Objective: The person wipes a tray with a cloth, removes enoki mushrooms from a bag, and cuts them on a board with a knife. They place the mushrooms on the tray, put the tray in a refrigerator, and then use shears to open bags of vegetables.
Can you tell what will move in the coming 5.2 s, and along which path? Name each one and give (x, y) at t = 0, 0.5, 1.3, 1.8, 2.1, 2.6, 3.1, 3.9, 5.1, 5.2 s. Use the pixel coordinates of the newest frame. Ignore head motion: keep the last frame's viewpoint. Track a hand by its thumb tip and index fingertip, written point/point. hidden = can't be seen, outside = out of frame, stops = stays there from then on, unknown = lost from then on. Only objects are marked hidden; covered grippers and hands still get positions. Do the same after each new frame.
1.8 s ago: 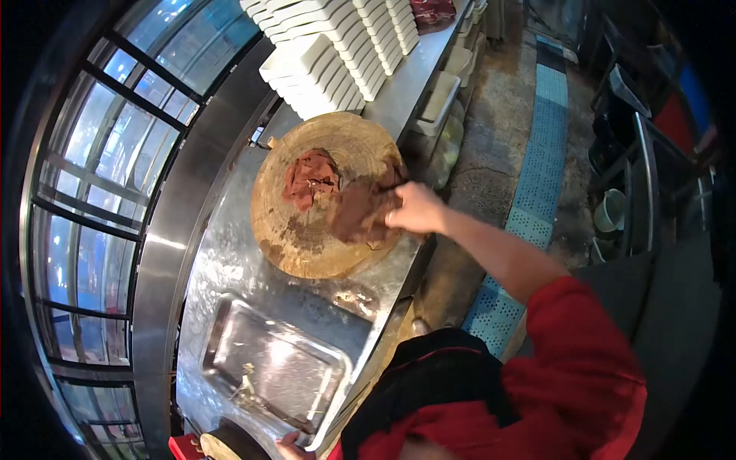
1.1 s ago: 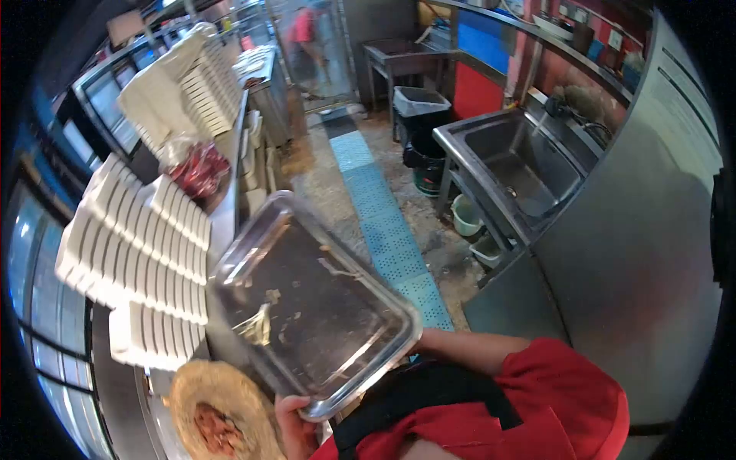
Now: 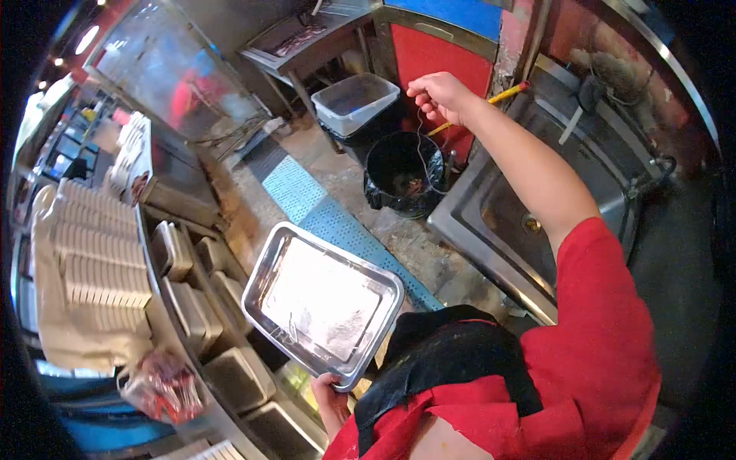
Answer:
large stainless steel tray: (322, 302) (309, 224) (340, 127) (361, 116) (367, 99) (356, 51) (368, 36) (353, 35) (309, 34) (306, 54)
brown cloth: hidden hidden hidden (459, 197) (457, 196) (457, 196) (457, 196) (457, 196) (441, 193) (451, 195)
pale mushroom scraps: (292, 325) (283, 255) (297, 164) (315, 146) (333, 104) (329, 85) (403, 105) hidden hidden hidden
left hand: (332, 380)/(327, 363) (295, 285)/(295, 273) (320, 201)/(323, 185) (325, 176)/(327, 156) (335, 163)/(336, 140) (324, 113)/(330, 93) (330, 90)/(336, 69) (315, 85)/(314, 62) (287, 100)/(276, 79) (293, 107)/(287, 91)
right hand: (411, 88)/(414, 98) (399, 128)/(388, 112) (388, 164)/(383, 168) (468, 209)/(477, 206) (442, 125)/(451, 102) (326, 86)/(317, 70) (406, 97)/(402, 91) (379, 109)/(379, 108) (450, 195)/(433, 187) (465, 216)/(446, 204)

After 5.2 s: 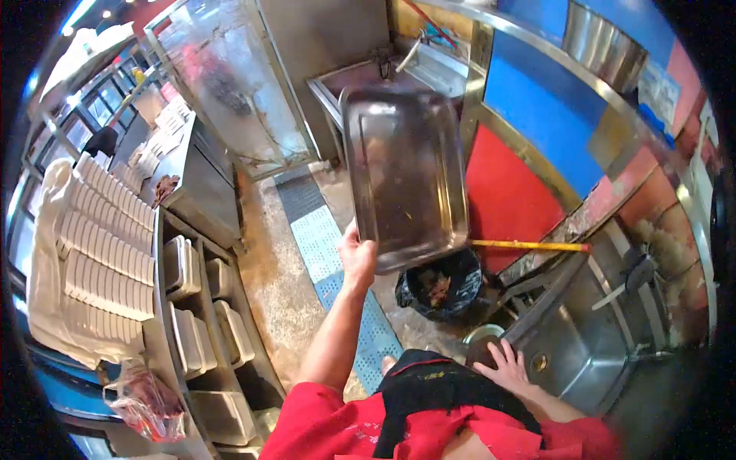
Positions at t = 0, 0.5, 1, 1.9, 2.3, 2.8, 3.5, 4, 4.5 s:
large stainless steel tray: (405, 175) (423, 251) (436, 269) (377, 262) (445, 275) (438, 330) (364, 314) (298, 334) (265, 321)
brown cloth: (485, 352) (550, 268) (420, 312) (543, 201) (391, 328) (459, 317) (565, 292) (433, 226) (251, 356)
left hand: (372, 239)/(370, 216) (383, 320)/(387, 286) (393, 346)/(387, 289) (332, 330)/(329, 292) (387, 346)/(387, 323) (377, 392)/(390, 359) (313, 378)/(315, 350) (276, 391)/(270, 360) (238, 384)/(235, 369)
right hand: (490, 377)/(479, 365) (568, 274)/(582, 236) (405, 287)/(401, 253) (564, 192)/(559, 177) (397, 323)/(394, 300) (464, 311)/(467, 302) (550, 317)/(536, 310) (446, 196)/(431, 169) (257, 394)/(212, 386)

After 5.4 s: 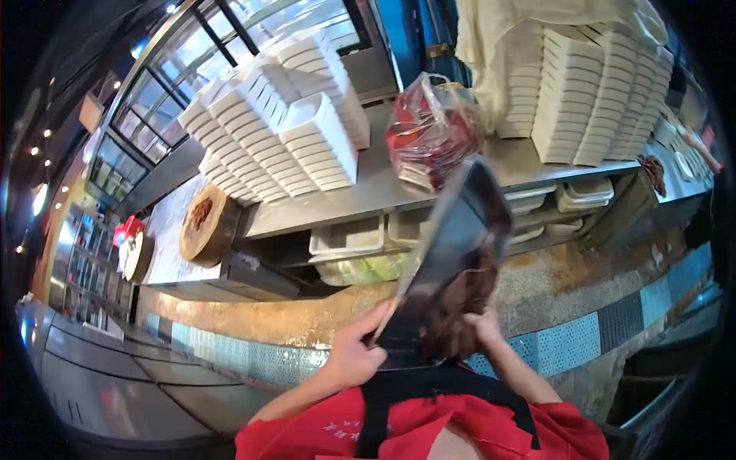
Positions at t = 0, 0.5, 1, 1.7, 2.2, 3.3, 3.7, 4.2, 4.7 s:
large stainless steel tray: (449, 264) (209, 310) (166, 303) (162, 315) (156, 278) (154, 235) stops
brown cloth: (460, 308) (272, 304) (236, 341) (196, 231) (204, 219) stops
blue plastic bag of mushrooms: hidden hidden hidden (124, 252) (124, 252) (124, 252) (124, 252) (131, 251) (106, 240)
left hand: (377, 348)/(392, 301) (226, 364)/(218, 351) (197, 339)/(196, 337) (177, 343)/(180, 340) (145, 294)/(150, 292) (134, 301)/(134, 300) (121, 277)/(120, 275) (123, 245)/(124, 244) (93, 242)/(94, 239)
right hand: (463, 317)/(462, 307) (269, 292)/(265, 279) (215, 335)/(220, 342) (174, 218)/(171, 202) (163, 267)/(164, 264) (132, 252)/(132, 246) (133, 251)/(131, 253) (129, 261)/(129, 257) (137, 257)/(137, 251)

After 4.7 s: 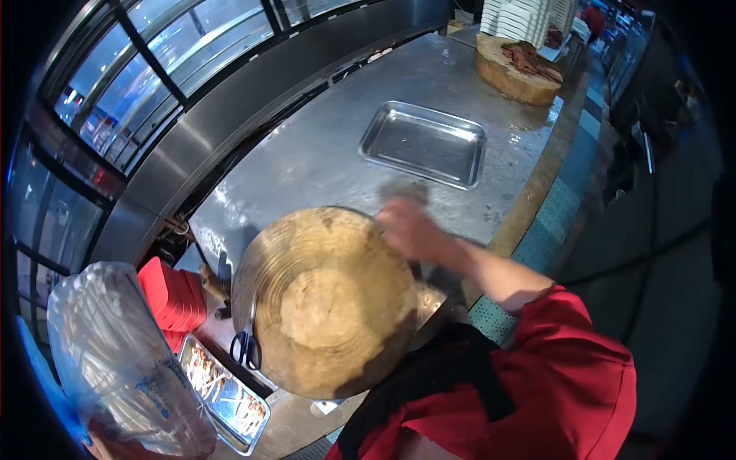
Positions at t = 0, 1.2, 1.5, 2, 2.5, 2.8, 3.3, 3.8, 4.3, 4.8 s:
blue plastic bag of mushrooms: (124, 362) (408, 145) (406, 133) (415, 121) (418, 143) (414, 160) (402, 159) (403, 133) (414, 119) (461, 36)
blue plastic tie strip: hidden (370, 138) (365, 127) (356, 105) (384, 113) (357, 137) (376, 87) (339, 96) (375, 117) (375, 117)
left hand: (80, 412)/(75, 400) (371, 130)/(367, 133) (376, 111)/(377, 111) (351, 78)/(354, 80) (385, 121)/(355, 124) (396, 139)/(392, 121) (359, 151)/(360, 154) (367, 129)/(356, 131) (347, 115)/(341, 111) (327, 10)/(326, 8)
right hand: (389, 240)/(383, 217) (417, 117)/(414, 114) (385, 119)/(379, 112) (393, 84)/(389, 86) (386, 72)/(394, 89) (369, 108)/(377, 107) (394, 26)/(404, 32) (351, 94)/(352, 99) (379, 91)/(358, 95) (461, 45)/(438, 14)

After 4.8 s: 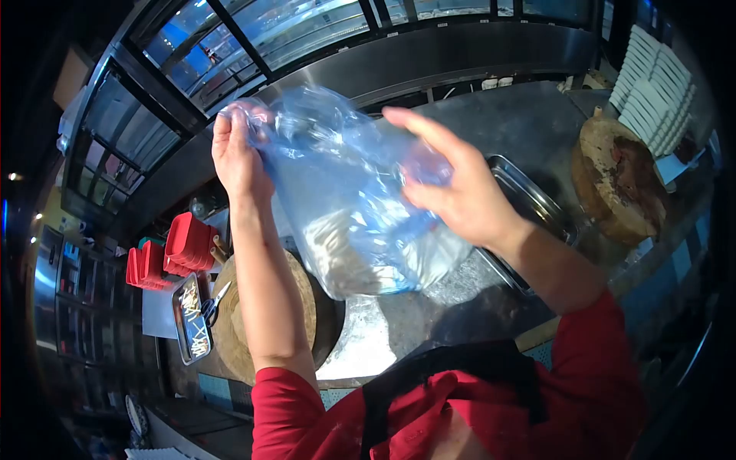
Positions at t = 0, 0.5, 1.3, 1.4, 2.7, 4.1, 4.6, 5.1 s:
blue plastic bag of mushrooms: (362, 207) (402, 223) (411, 267) (412, 269) (413, 260) (409, 259) (402, 265) (391, 264)
bunch of white mushrooms: hidden hidden (418, 274) (418, 274) (420, 283) (427, 274) (410, 287) (394, 279)
left hand: (249, 115)/(256, 107) (418, 237)/(418, 207) (352, 321)/(354, 314) (390, 306)/(392, 289) (425, 303)/(425, 304) (428, 269)/(424, 268) (430, 293)/(423, 281) (430, 304)/(423, 288)
right hand: (415, 193)/(394, 127) (467, 241)/(467, 196) (463, 328)/(459, 322) (457, 313)/(452, 308) (407, 269)/(401, 252) (412, 267)/(409, 242) (423, 279)/(415, 259) (432, 300)/(408, 253)

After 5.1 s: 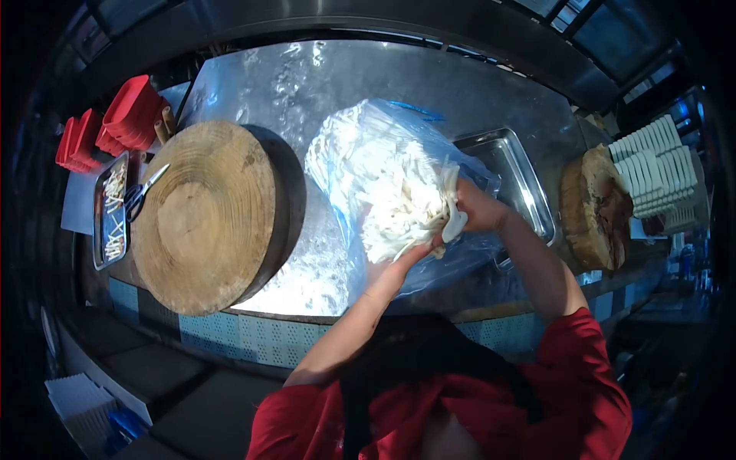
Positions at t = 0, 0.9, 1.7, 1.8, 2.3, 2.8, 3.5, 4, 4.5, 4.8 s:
bunch of white mushrooms: (408, 207) (465, 175) (99, 242) (121, 236) (139, 229) (166, 217) (146, 218) (145, 222) (131, 214) (127, 219)
left hand: (419, 249)/(411, 228) (449, 227)/(415, 162) (123, 216)/(139, 190) (145, 215)/(161, 200) (151, 215)/(157, 199) (192, 225)/(155, 183) (188, 230)/(157, 186) (181, 229)/(155, 188) stops
right hand: (436, 245)/(419, 183) (514, 130)/(503, 106) (129, 221)/(138, 210) (145, 222)/(151, 215) (177, 245)/(195, 244) (183, 249)/(198, 243) (219, 134)/(210, 133) (196, 234)/(176, 209) (137, 150)/(143, 142) (143, 162)/(154, 156)

